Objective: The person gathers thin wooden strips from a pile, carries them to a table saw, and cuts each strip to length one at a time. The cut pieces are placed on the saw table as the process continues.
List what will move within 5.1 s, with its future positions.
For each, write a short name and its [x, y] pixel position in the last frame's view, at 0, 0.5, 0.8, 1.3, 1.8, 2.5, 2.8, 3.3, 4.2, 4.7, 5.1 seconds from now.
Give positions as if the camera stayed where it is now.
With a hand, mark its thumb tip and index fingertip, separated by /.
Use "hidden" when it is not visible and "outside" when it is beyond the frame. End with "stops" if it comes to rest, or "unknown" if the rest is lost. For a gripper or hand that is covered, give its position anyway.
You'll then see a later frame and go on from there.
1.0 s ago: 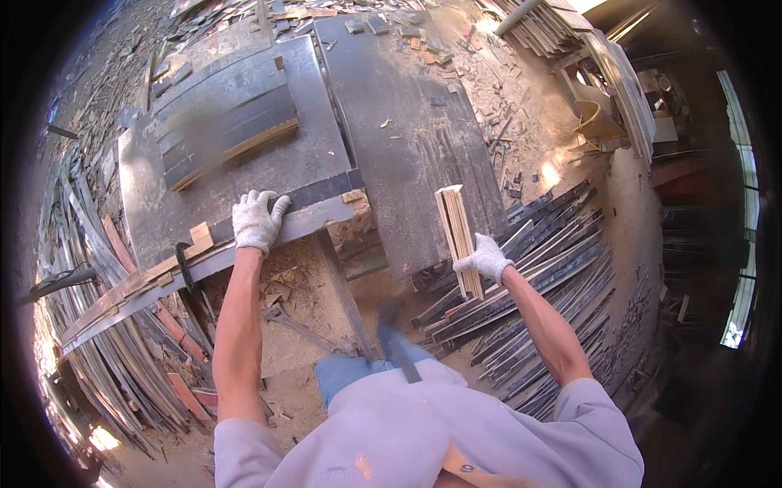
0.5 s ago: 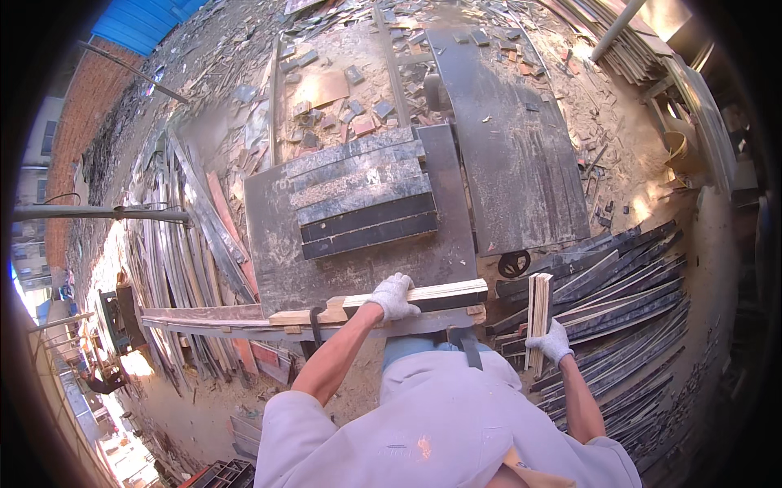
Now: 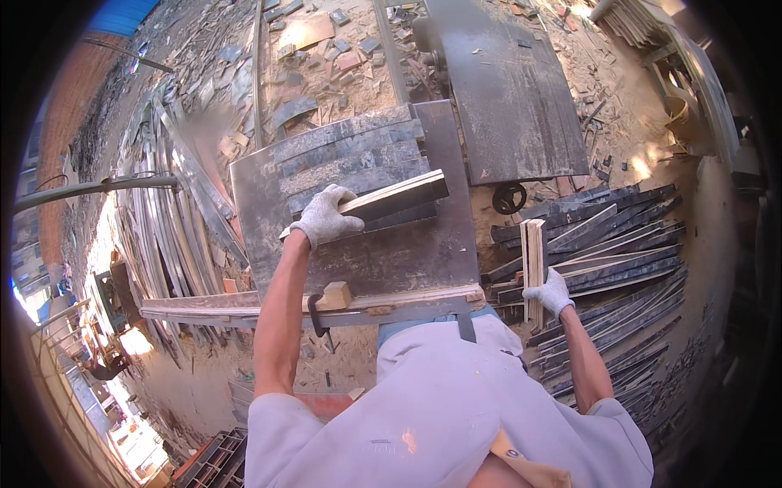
bundle of black-faced wooden strips: [367, 205] [368, 205] [369, 211] [378, 221] stops
bundle of black-faced wooden strips: [534, 273] [531, 280] [533, 281] [520, 278] [473, 275] [475, 281] [467, 281] [462, 284] [470, 268] [468, 264] [465, 259]
sliding saw table with fence: [357, 232] [357, 232] [357, 232] [357, 232] [357, 232] [357, 232] [357, 232] [357, 232] [364, 198] [361, 196] [362, 187]
left hand: [358, 226]/[352, 203] [364, 218]/[360, 191] [363, 224]/[357, 198] [365, 234]/[343, 197] [436, 287]/[440, 269] [395, 274]/[398, 260] [435, 306]/[419, 261] [440, 316]/[437, 269] [439, 300]/[439, 261] [436, 298]/[439, 259] [436, 293]/[439, 251]
right hand: [525, 295]/[534, 276] [521, 303]/[540, 281] [522, 302]/[536, 285] [518, 305]/[523, 279] [478, 271]/[478, 264] [512, 282]/[505, 266] [509, 281]/[502, 266] [495, 282]/[493, 271] [513, 264]/[506, 248] stops

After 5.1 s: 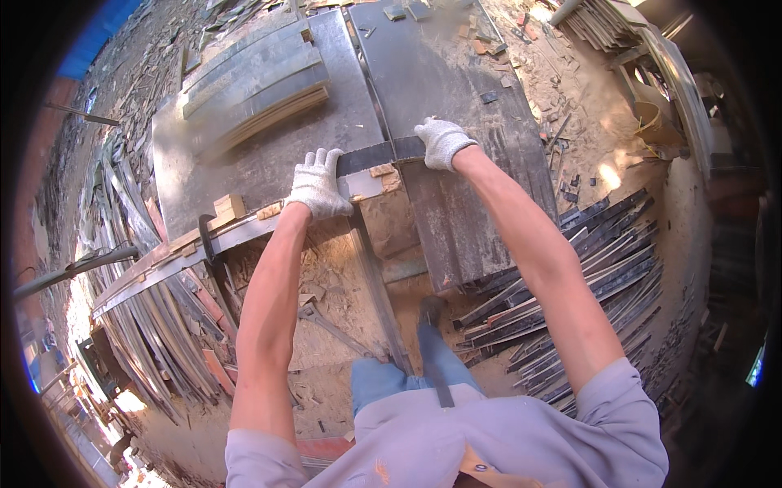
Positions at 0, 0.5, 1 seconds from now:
bundle of black-faced wooden strips: [370, 157] [355, 161] [352, 168]
short wooden offcut bundle: [418, 146] [407, 305] hidden
left hand: [345, 206]/[337, 152] [347, 209]/[335, 152] [340, 187]/[333, 169]
right hand: [431, 154]/[424, 139] [416, 333]/[418, 301] [444, 250]/[460, 231]

